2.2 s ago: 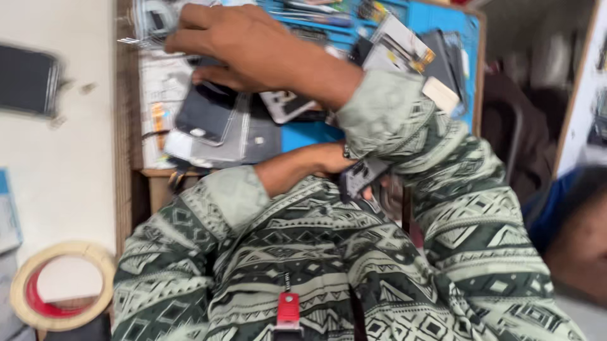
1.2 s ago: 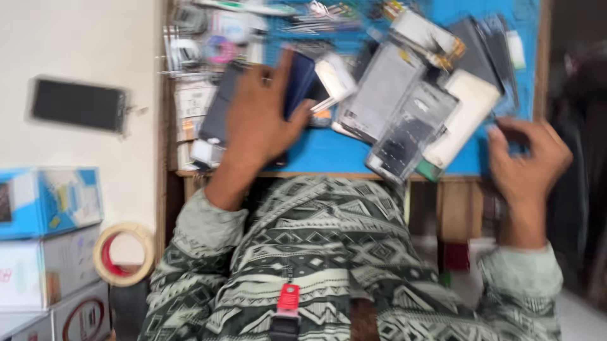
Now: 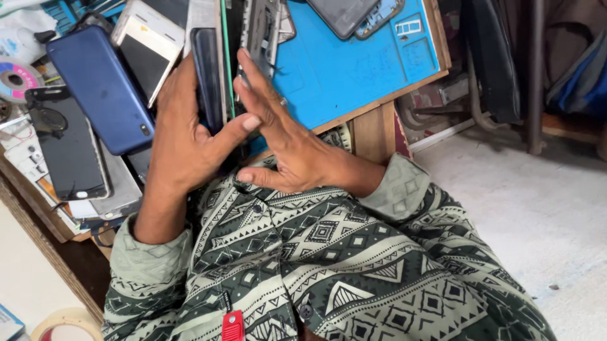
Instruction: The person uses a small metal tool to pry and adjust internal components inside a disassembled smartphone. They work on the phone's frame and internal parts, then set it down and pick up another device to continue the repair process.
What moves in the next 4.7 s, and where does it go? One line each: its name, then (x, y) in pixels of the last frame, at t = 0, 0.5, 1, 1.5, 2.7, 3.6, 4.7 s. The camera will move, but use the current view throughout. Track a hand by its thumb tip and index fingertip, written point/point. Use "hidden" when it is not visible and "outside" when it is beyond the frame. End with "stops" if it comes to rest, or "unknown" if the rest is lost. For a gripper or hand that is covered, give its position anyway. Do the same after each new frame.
light blue phone housing: (207, 78) (162, 92) outside outside (197, 87) (171, 100) (138, 110)
stack of metal phone frame and cream cover: (249, 52) (238, 91) (67, 68) (141, 62) (273, 73) (273, 73) (254, 69)
thin metal tweezers: hidden hidden hidden hidden (361, 24) (343, 29) (337, 64)
left hand: (250, 117)/(211, 57) (202, 116)/(169, 85) (19, 114)/outside (71, 104)/(17, 48) (210, 57)/outside (202, 102)/(164, 61) (269, 158)/(260, 108)
right hand: (236, 173)/(246, 84) (296, 134)/(281, 96) (330, 39)/(334, 7) (258, 47)/(257, 32) (347, 26)/(350, 22) (340, 38)/(335, 34) (299, 63)/(294, 54)

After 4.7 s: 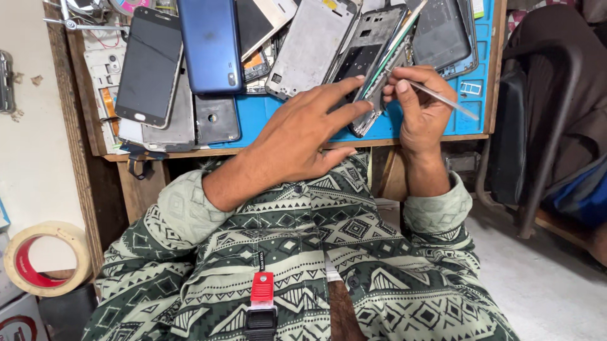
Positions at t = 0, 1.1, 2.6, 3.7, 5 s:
dark blue phone with white inner frame: (211, 42) (213, 22) (330, 64) (323, 70) (329, 73)
light blue phone housing: (365, 57) (324, 12) stops
stack of metal phone frame and cream cover: (389, 68) (372, 109) stops
thin metal tweezers: (434, 95) (429, 110) (417, 125) (383, 125) (374, 114)
left hand: (345, 150)/(366, 103) (240, 66)/outside (328, 55)/outside (329, 68)/(311, 2) (333, 72)/(318, 6)
right hand: (401, 80)/(399, 72) (399, 84)/(394, 77) (399, 88)/(393, 70) (366, 102)/(369, 96) (358, 97)/(361, 78)

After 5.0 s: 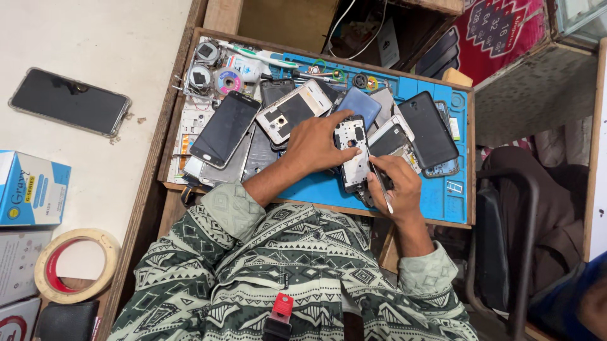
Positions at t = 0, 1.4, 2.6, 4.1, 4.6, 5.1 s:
left hand: (355, 153)/(350, 113) (353, 152)/(346, 122) (354, 152)/(348, 121) (353, 146)/(354, 126) (361, 164)/(362, 120) (363, 165)/(359, 119)
right hand: (371, 172)/(374, 159) (374, 166)/(378, 165) (372, 163)/(378, 163) (375, 151)/(379, 153) (371, 148)/(377, 151) (372, 164)/(376, 166)

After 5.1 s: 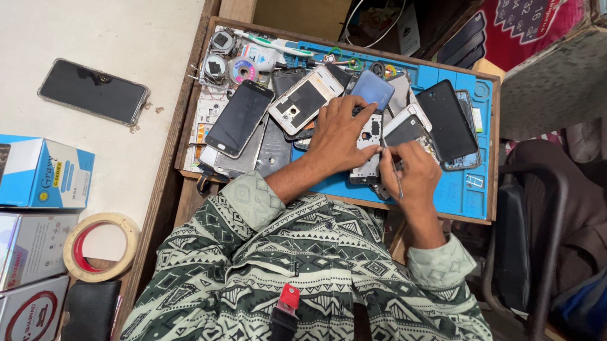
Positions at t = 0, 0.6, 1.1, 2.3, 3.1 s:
thin metal tweezers: (394, 172) (394, 198) (396, 170) (395, 195) (393, 165)
right hand: (385, 150)/(390, 152) (383, 175)/(388, 178) (385, 151)/(390, 155) (384, 173)/(389, 176) (383, 143)/(388, 148)

